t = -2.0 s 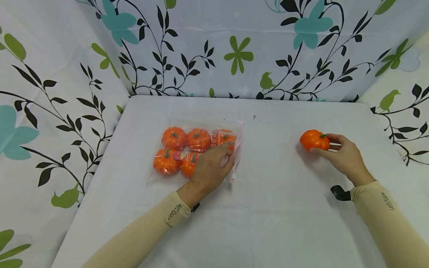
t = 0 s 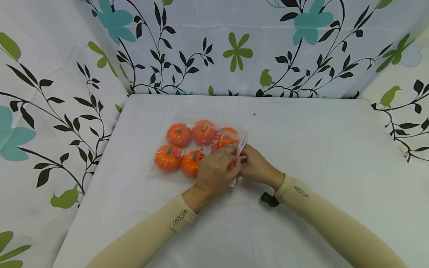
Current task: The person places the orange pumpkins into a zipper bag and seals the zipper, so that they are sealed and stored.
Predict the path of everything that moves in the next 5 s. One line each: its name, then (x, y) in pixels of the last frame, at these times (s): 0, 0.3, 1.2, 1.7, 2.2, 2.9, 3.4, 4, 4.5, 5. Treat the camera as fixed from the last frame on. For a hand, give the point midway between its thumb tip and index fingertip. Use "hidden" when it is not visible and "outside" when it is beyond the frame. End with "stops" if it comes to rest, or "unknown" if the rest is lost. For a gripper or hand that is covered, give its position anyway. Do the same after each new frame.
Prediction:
left hand: (234, 158) (232, 157) (235, 156) (234, 153) (236, 161) (233, 188) (232, 183) (232, 179) (230, 178) (229, 177)
right hand: (226, 161) (227, 158) (233, 150) (233, 147) (248, 144) (244, 158) (234, 177) (232, 175) (229, 174) (231, 165)

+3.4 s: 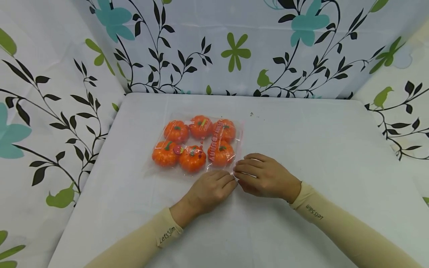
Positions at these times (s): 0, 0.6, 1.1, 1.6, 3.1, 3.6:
orange toy pumpkin: (221, 154) (221, 154) (221, 154) (216, 151) (221, 143) hidden
left hand: (231, 181) (231, 177) (230, 177) (228, 175) (229, 170) unknown
right hand: (233, 176) (231, 174) (228, 172) (230, 163) (240, 126) unknown

